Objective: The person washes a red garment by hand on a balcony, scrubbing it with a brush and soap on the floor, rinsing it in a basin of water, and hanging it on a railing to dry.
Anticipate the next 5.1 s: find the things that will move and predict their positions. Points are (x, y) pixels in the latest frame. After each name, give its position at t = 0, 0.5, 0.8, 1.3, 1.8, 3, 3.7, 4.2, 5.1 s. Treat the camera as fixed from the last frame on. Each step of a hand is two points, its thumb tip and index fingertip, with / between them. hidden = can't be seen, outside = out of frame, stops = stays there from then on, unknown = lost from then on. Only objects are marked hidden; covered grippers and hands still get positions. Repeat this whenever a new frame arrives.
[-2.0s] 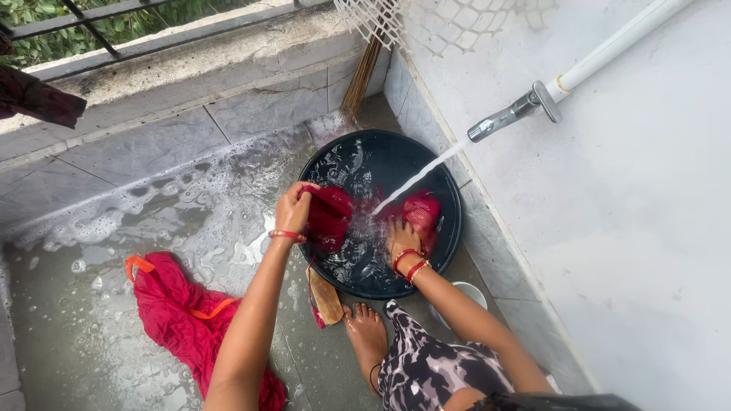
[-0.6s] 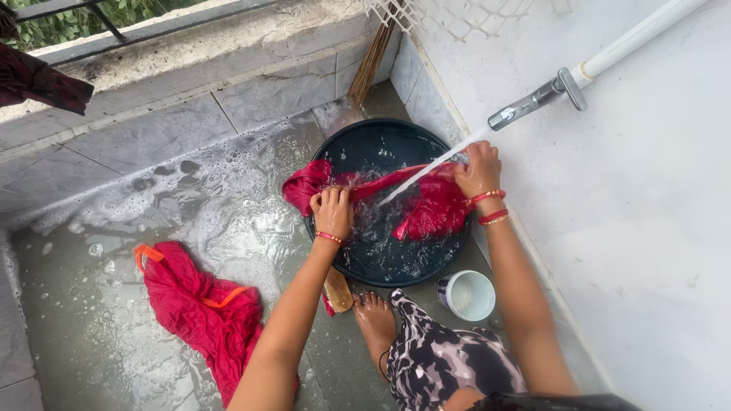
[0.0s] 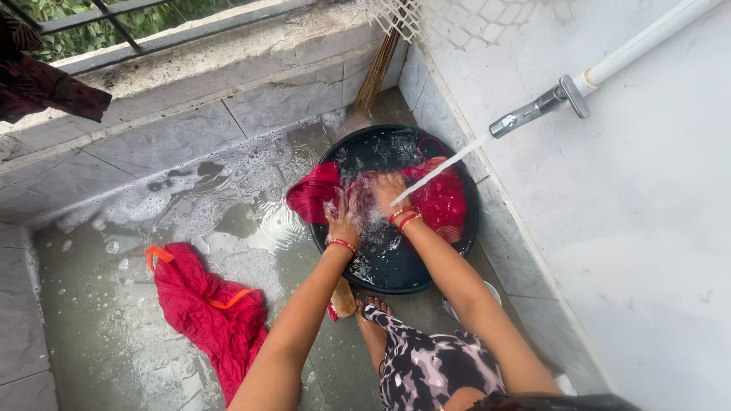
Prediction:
dark red blouse with tassels: (383, 196) (380, 205) (412, 208) (405, 231) (386, 227) hidden (368, 219) (364, 217) (439, 212)
left hand: (355, 230)/(361, 209) (346, 237)/(348, 220) (344, 239)/(344, 209) (401, 239)/(382, 207) (366, 220)/(353, 199) (357, 255)/(337, 228) (375, 221)/(374, 194) (377, 235)/(368, 207) (372, 238)/(338, 202)
right hand: (376, 195)/(376, 186) (373, 254)/(379, 252) (475, 159)/(462, 157) (410, 196)/(410, 190) (389, 211)/(395, 207) unknown

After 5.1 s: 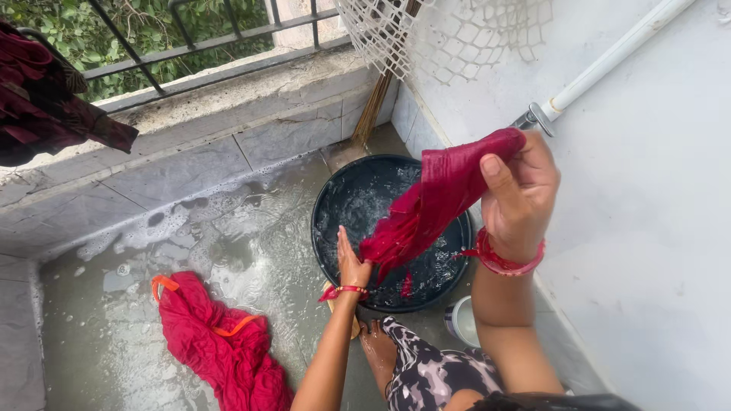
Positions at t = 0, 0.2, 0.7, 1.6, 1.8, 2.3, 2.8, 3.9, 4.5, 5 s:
dark red blouse with tassels: (432, 200) (396, 234) (373, 245) (411, 228) (437, 216) (378, 240) (379, 241) (353, 248) (381, 227) (364, 249)
left hand: (373, 261)/(341, 227) (379, 258)/(359, 229) (375, 262)/(369, 240) (418, 250)/(369, 214) (409, 242)/(369, 214) (368, 248)/(365, 225) (374, 248)/(369, 224) (368, 273)/(366, 258) (358, 277)/(345, 244) (359, 280)/(352, 268)
right hand: (486, 163)/(483, 153) (408, 200)/(411, 196) (394, 230)/(397, 226) (445, 193)/(437, 211) (522, 183)/(496, 208) (395, 241)/(402, 229) (391, 235)/(391, 235) (382, 240)/(381, 230) (414, 180)/(402, 175) (385, 214)/(370, 214)

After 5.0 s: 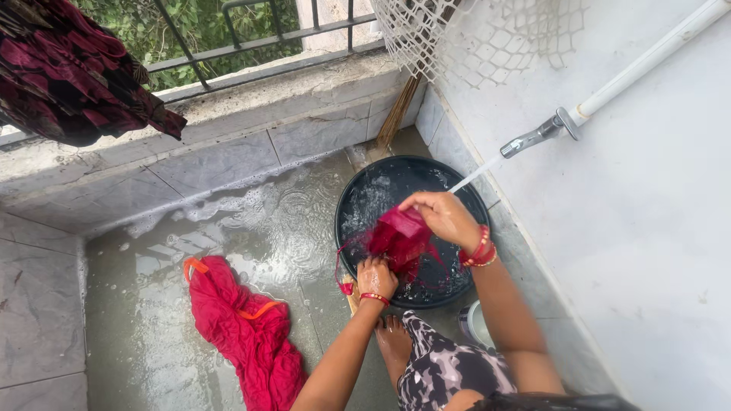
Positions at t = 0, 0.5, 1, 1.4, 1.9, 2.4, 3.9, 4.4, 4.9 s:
dark red blouse with tassels: (400, 240) (394, 253) (402, 254) (400, 258) (401, 253) (434, 224) (418, 235) (420, 238) (410, 254)
left hand: (391, 273)/(385, 260) (390, 271)/(385, 256) (391, 271)/(384, 253) (392, 270)/(386, 239) (407, 272)/(385, 243) (399, 263)/(386, 232) (395, 263)/(379, 237) (399, 263)/(384, 245) (401, 267)/(383, 243)
right hand: (421, 206)/(407, 205) (414, 228)/(415, 213) (383, 230)/(383, 220) (372, 225)/(368, 218) (438, 220)/(441, 213) (471, 184)/(459, 174) (422, 202)/(413, 183) (437, 203)/(426, 188) (392, 238)/(395, 223)

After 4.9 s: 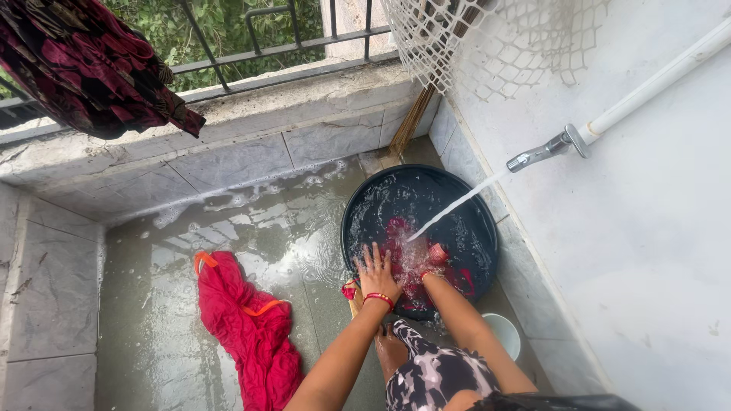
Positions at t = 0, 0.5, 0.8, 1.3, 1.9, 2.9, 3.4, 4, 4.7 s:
dark red blouse with tassels: (413, 263) (408, 241) (434, 213) (390, 185) (56, 114) outside outside outside (101, 182)
left hand: (403, 275)/(386, 250) (433, 266)/(386, 227) (450, 258)/(396, 224) (357, 224)/(351, 214) (166, 162)/(156, 161) outside outside (72, 117)/(127, 120) (168, 224)/(161, 223)
right hand: (396, 246)/(399, 230) (410, 234)/(401, 213) (474, 223)/(469, 169) (450, 192)/(422, 146) outside outside outside outside (303, 358)/(302, 340)

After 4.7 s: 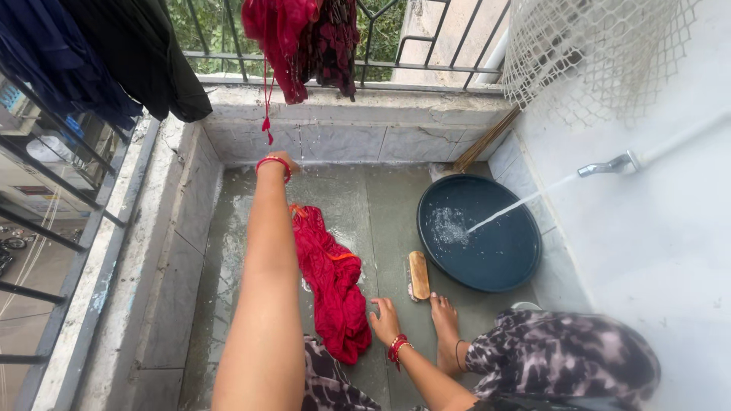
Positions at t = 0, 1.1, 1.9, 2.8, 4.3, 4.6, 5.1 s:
red garment with orange drawstring: (331, 283) (347, 292) (371, 303) (393, 369) (392, 353) (388, 346) (393, 354)
wooden scrub brush: (418, 275) (465, 299) (499, 317) stops
left hand: (295, 170)/(287, 169) (343, 293)/(342, 299) (316, 299)/(316, 304) (339, 298)/(334, 292) (340, 299)/(341, 293) (321, 291)/(321, 311) (332, 289)/(327, 306)
right hand: (368, 309)/(370, 294) (461, 317)/(464, 289) (439, 286)/(440, 283) (356, 348)/(371, 342) (392, 279)/(386, 277) (433, 279)/(428, 279) (437, 289)/(450, 280)

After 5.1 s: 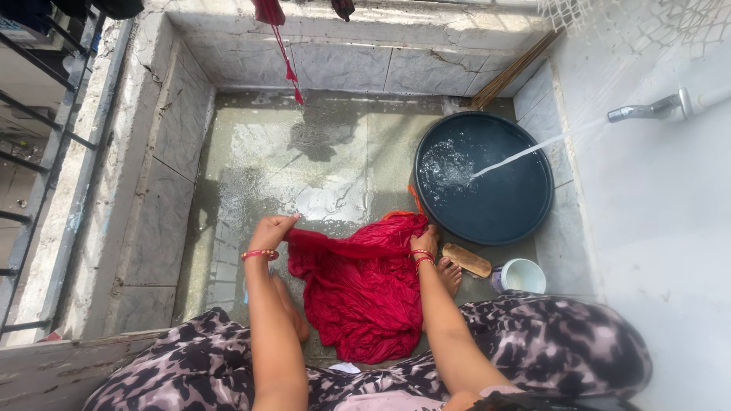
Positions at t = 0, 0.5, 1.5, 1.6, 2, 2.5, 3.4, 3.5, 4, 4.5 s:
red garment with orange drawstring: (361, 285) (364, 291) outside outside (319, 164) (330, 172) stops
white plastic tub: (520, 277) (520, 277) (520, 277) (520, 277) (520, 277) (529, 298) (500, 205) (481, 203) (455, 177) (513, 182)
left hand: (298, 219)/(292, 235) (320, 229)/(310, 243) unknown
right hand: (413, 229)/(429, 222) (416, 200)/(419, 200) outside outside (427, 166)/(426, 162) (557, 268)/(570, 274) (491, 216)/(511, 210) (474, 208)/(493, 205) (457, 191)/(467, 190) (460, 189)/(462, 198)

